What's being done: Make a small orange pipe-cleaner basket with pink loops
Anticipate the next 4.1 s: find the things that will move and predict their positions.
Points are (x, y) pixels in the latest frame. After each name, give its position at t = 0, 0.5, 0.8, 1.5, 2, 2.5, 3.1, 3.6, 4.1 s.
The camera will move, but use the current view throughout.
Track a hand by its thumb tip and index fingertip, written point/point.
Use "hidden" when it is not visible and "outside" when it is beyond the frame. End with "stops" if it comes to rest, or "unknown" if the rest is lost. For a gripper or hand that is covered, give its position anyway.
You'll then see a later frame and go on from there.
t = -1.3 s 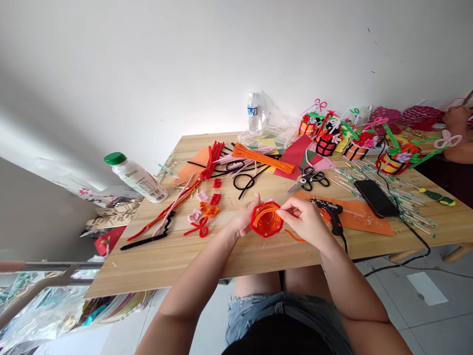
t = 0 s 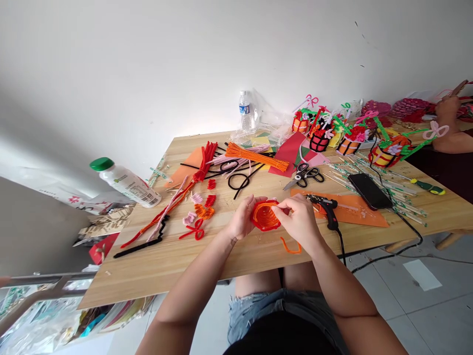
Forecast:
left hand: (256, 193)/(268, 198) (263, 214)/(267, 200) (262, 211)/(268, 200) (252, 204)/(258, 193) (255, 207)/(263, 193) (257, 208)/(265, 195) (257, 210)/(268, 195) (266, 205)/(268, 203) (267, 204)/(265, 202)
right hand: (275, 206)/(277, 213) (274, 207)/(278, 216) (275, 209)/(277, 213) (354, 194)/(353, 195) (305, 204)/(299, 202) (284, 205)/(281, 205) (281, 205)/(277, 208) (278, 206)/(276, 209) (279, 214)/(278, 211)

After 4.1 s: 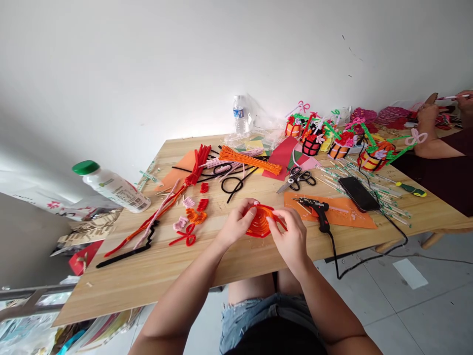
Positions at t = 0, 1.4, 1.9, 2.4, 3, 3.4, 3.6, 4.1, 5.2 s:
right hand: (271, 217)/(271, 214) (298, 212)/(293, 204) (303, 203)/(302, 197) (306, 210)/(305, 202) (302, 223)/(301, 203) (300, 227)/(300, 204) (299, 228)/(300, 204) (301, 225)/(299, 205) (308, 216)/(308, 205)

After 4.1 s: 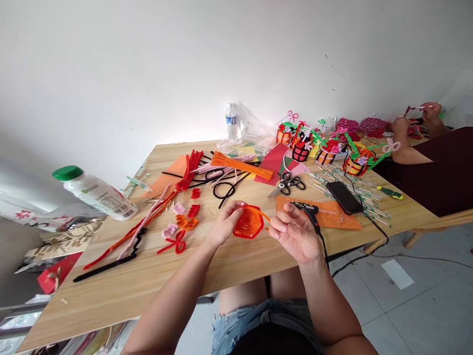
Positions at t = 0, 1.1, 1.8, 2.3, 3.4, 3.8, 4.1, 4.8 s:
right hand: (289, 227)/(286, 208) (295, 218)/(295, 208) (296, 229)/(294, 209) (294, 227)/(292, 211) (287, 200)/(282, 200) (288, 201)/(282, 200) (288, 201)/(280, 195) (263, 217)/(260, 217)

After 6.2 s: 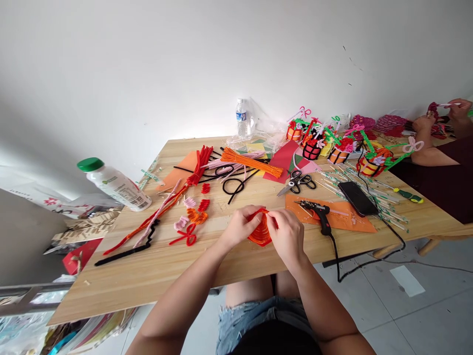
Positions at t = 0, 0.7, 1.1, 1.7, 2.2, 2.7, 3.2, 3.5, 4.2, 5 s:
orange and red pipe-cleaner basket: (260, 228) (261, 224) (261, 223) (253, 215) (256, 216) (257, 218) (259, 218) (261, 220) (265, 227) (263, 222)
left hand: (262, 214)/(267, 210) (257, 208)/(262, 206) (257, 207)/(262, 205) (248, 201)/(250, 198) (250, 203)/(253, 199) (251, 204)/(255, 200) (251, 205)/(255, 200) (254, 206)/(256, 204) (264, 214)/(268, 212) (259, 212)/(262, 208)
right hand: (271, 214)/(267, 217) (293, 223)/(294, 216) (274, 218)/(275, 213) (301, 217)/(290, 214) (302, 214)/(299, 204) (275, 210)/(275, 209) (271, 213)/(274, 218) (272, 215)/(275, 219) (276, 218)/(277, 222) (277, 222)/(278, 223)

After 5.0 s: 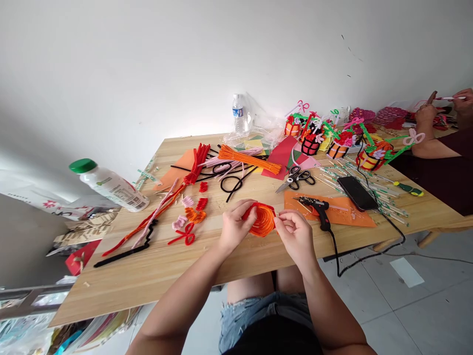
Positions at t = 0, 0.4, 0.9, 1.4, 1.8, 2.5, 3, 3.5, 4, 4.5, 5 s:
orange and red pipe-cleaner basket: (262, 220) (263, 221) (263, 221) (263, 227) (262, 227) (262, 226) (263, 228) (259, 231) stops
left hand: (257, 209)/(260, 205) (259, 214)/(262, 207) (263, 210)/(254, 208) (265, 214)/(266, 209) (263, 211)/(265, 210) (262, 213)/(263, 210) (264, 214)/(263, 213) (266, 218)/(268, 219) (267, 219)/(264, 217) (264, 221)/(265, 218) (261, 222)/(264, 219)
right hand: (275, 219)/(276, 220) (278, 215)/(277, 219) (278, 217)/(280, 215) (277, 219)/(276, 222) (277, 217)/(271, 220) (273, 222)/(276, 225) (274, 223)/(278, 227) (266, 218)/(268, 220) (272, 231)/(268, 229) (270, 229)/(268, 231) (270, 227)/(276, 223)

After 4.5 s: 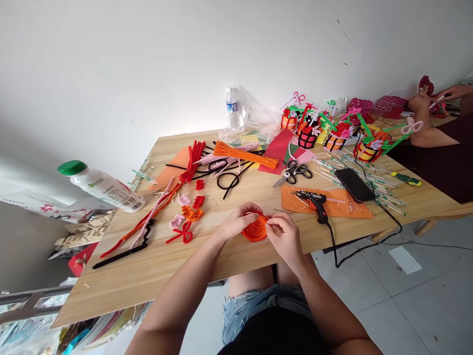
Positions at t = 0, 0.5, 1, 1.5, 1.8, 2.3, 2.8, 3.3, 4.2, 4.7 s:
orange and red pipe-cleaner basket: (255, 227) (256, 227) (258, 224) (259, 228) (233, 230) (233, 230) (233, 230) (233, 230) (240, 200) (234, 202)
left hand: (261, 217)/(262, 214) (258, 217)/(261, 214) (255, 217)/(264, 208) (259, 222)/(264, 205) (256, 218)/(261, 195) (231, 192)/(232, 178) (232, 191)/(235, 177) (233, 206)/(236, 186) (235, 199)/(231, 196) (236, 196)/(233, 192)
right hand: (267, 224)/(265, 226) (267, 222)/(273, 218) (272, 218)/(275, 212) (275, 211)/(271, 209) (293, 184)/(293, 178) (288, 150)/(269, 153) (238, 187)/(233, 184) (235, 206)/(233, 212) (272, 164)/(268, 167) (245, 196)/(243, 198)

